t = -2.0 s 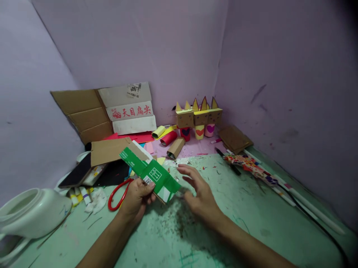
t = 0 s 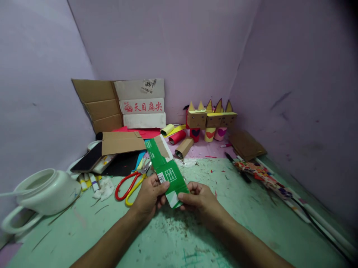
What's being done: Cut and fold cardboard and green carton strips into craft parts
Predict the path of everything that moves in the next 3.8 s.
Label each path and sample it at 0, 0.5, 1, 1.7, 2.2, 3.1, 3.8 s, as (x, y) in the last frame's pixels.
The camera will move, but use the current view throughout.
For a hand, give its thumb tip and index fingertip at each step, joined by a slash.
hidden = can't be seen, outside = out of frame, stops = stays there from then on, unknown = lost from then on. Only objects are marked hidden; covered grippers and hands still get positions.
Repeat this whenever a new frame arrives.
green and brown carton strip: (166, 170) (170, 169) (171, 173) (178, 186) (181, 187) (183, 189) (196, 184)
left hand: (174, 181)/(170, 182) (176, 181)/(169, 181) (176, 185)/(171, 184) (183, 196)/(181, 198) (186, 206)/(184, 203) (172, 177)/(174, 184) (137, 181)/(139, 174)
right hand: (176, 196)/(186, 195) (176, 198)/(187, 196) (174, 203)/(186, 198) (183, 186)/(187, 189) (187, 179)/(187, 176) (183, 189)/(180, 195) (193, 177)/(188, 182)

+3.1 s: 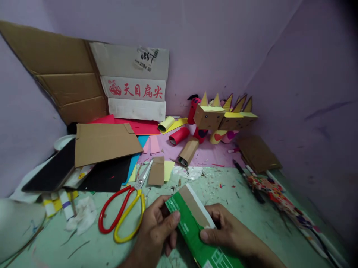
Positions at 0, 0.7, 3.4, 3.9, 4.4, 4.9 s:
green and brown carton strip: (204, 242) (233, 251) outside outside stops
scissors with red and yellow handles: (131, 197) (136, 195) (155, 238) (165, 224) (165, 225) (163, 218)
left hand: (182, 211)/(180, 212) (129, 206)/(132, 190) (146, 250)/(163, 218) (144, 231)/(168, 206) (149, 231)/(168, 207) (138, 228)/(162, 203)
right hand: (203, 239)/(193, 238) (213, 214)/(203, 216) (229, 192)/(216, 190) (233, 186)/(220, 192) (212, 199)/(210, 207) (209, 188)/(206, 192)

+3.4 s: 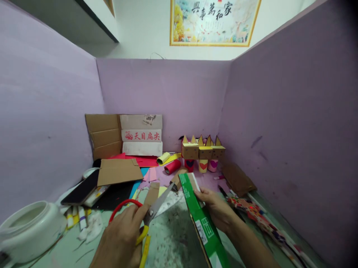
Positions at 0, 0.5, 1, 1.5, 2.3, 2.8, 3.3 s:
green and brown carton strip: (202, 222) (197, 225) (197, 225) (197, 225) (186, 215) (175, 221) (160, 213)
scissors with red and yellow handles: (143, 220) (153, 224) (153, 226) (153, 227) (128, 215) (131, 217) (133, 208)
left hand: (137, 232)/(150, 210) (137, 232)/(156, 211) (141, 232)/(157, 215) (133, 235)/(153, 216) (131, 214)/(128, 201) (135, 215)/(134, 204) (142, 201)/(138, 196)
right hand: (190, 192)/(187, 196) (191, 187)/(190, 198) (188, 206)/(186, 213) (192, 204)/(189, 208) (178, 193)/(174, 186) (172, 210)/(180, 202) (169, 207)/(170, 199)

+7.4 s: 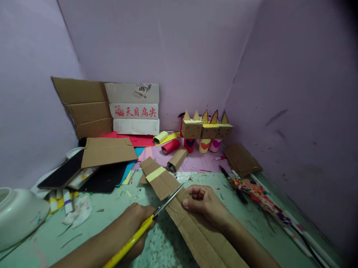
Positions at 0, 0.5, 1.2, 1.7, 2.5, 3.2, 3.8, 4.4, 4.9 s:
green and brown carton strip: hidden (206, 244) (128, 183) (143, 195) (172, 218) (173, 218) (175, 205) (191, 225) (198, 219)
scissors with red and yellow handles: (151, 218) (127, 215) (98, 211) stops
cardboard piece with yellow band: (158, 177) (158, 177) (156, 179) (167, 182) hidden hidden hidden hidden hidden

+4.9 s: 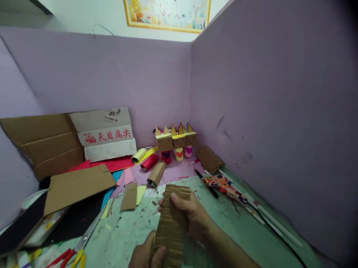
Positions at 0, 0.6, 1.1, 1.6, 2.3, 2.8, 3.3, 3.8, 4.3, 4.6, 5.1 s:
green and brown carton strip: (171, 227) (169, 245) (146, 231) (156, 227) (173, 241) (173, 242) (172, 242) (172, 240) (171, 240) (171, 238) (170, 233)
cardboard piece with yellow band: hidden hidden hidden (140, 229) (127, 220) stops
right hand: (171, 195)/(166, 195) (169, 186)/(165, 195) (154, 216)/(158, 214) (158, 212)/(167, 214) (171, 223)/(180, 224) (196, 253)/(186, 241) outside outside (190, 264)/(180, 265) (191, 261)/(182, 262) (182, 248)/(189, 260)

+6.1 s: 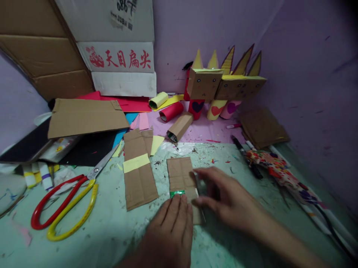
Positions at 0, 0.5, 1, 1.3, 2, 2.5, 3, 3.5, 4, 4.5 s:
green and brown carton strip: (183, 191) (187, 198) (188, 210) (189, 204) (198, 191) (198, 220) (197, 218) (194, 201) (194, 192) (191, 191)
left hand: (188, 228)/(193, 210) (189, 239)/(192, 209) (178, 239)/(197, 224) (169, 209)/(177, 209) (179, 221)/(199, 198) (176, 238)/(197, 226) (178, 233)/(190, 223) (183, 217)/(188, 219) (181, 198)/(182, 213) (181, 197)/(179, 213)
right hand: (198, 192)/(192, 171) (188, 170)/(189, 171) (210, 221)/(188, 217) (197, 182)/(195, 169) (221, 248)/(216, 208) (224, 238)/(203, 223) (218, 228)/(203, 217) (218, 220)/(208, 217) (204, 203)/(211, 218) (201, 201)/(212, 213)

